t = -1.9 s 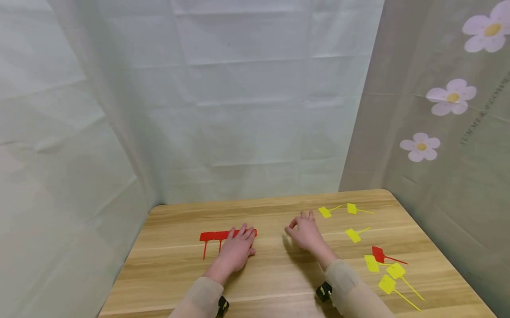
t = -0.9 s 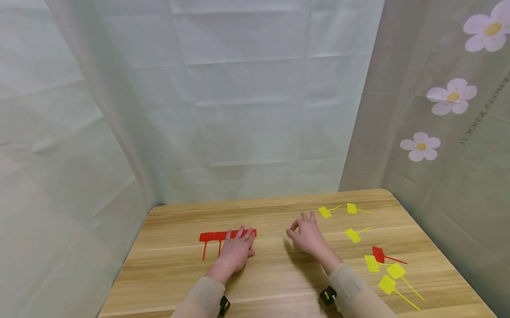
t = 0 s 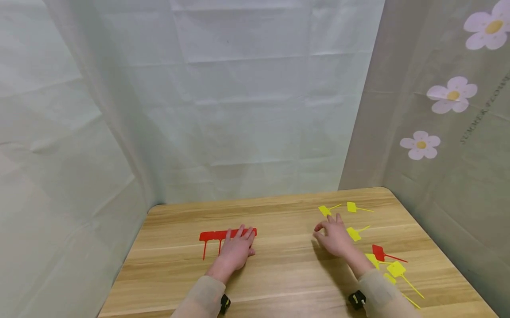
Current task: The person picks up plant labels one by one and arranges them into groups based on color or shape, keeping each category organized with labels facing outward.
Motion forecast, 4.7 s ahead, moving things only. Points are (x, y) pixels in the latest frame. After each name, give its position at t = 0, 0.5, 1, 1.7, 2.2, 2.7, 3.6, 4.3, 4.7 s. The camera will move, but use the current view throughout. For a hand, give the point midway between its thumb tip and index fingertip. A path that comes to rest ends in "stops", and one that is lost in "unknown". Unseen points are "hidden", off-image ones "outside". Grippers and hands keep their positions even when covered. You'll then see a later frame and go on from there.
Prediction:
red plastic plant label: (379, 253) (379, 253) (379, 253) (379, 251) (378, 251) (378, 250) (380, 248) (380, 241) (357, 232)
right hand: (307, 235) (351, 239) (370, 247) (370, 252) (370, 253) (371, 252) (374, 250) (376, 237) (354, 228)

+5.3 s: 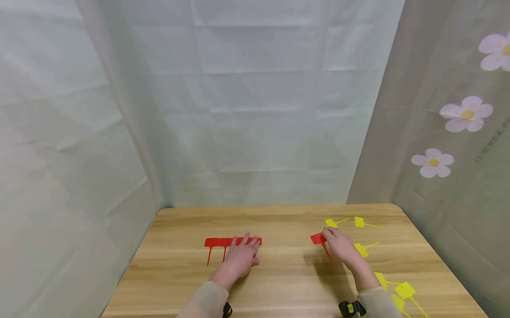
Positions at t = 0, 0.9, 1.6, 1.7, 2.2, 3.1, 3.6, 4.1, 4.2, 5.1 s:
red plastic plant label: (319, 239) (282, 240) (275, 238) (274, 238) (271, 240) (269, 241) stops
right hand: (315, 236) (281, 238) (272, 237) (272, 237) (270, 239) stops

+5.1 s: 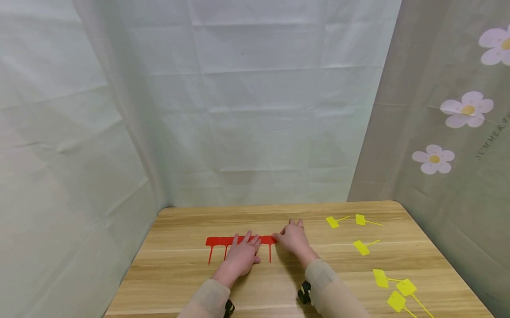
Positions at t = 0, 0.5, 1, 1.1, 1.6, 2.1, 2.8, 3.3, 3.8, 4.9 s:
right hand: (268, 238) (268, 237) (268, 237) (267, 237) (269, 234) (280, 240) (295, 250) (294, 251) (293, 254) (321, 232)

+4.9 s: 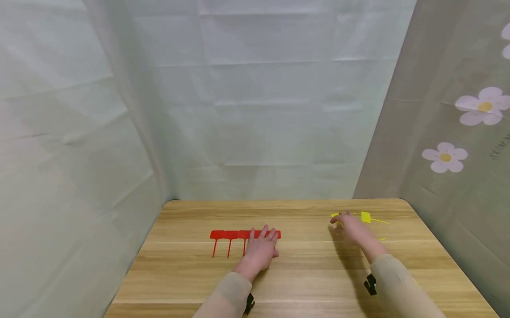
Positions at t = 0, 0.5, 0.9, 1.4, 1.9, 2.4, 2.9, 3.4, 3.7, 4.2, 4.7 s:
yellow plastic plant label: (336, 217) (336, 217) (336, 217) (336, 218) (336, 218) (338, 217) (340, 218) (342, 224) (340, 224) (319, 212) hidden
right hand: (325, 229) (327, 219) (328, 221) (328, 220) (328, 219) (330, 220) (331, 221) (331, 221) (330, 219) (316, 213) unknown

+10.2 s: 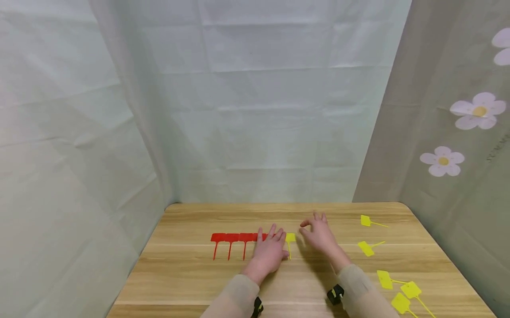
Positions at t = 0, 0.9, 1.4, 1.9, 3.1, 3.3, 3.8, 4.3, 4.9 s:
right hand: (293, 229) (303, 236) (344, 242) (357, 250) (362, 252) (362, 253) (355, 250) stops

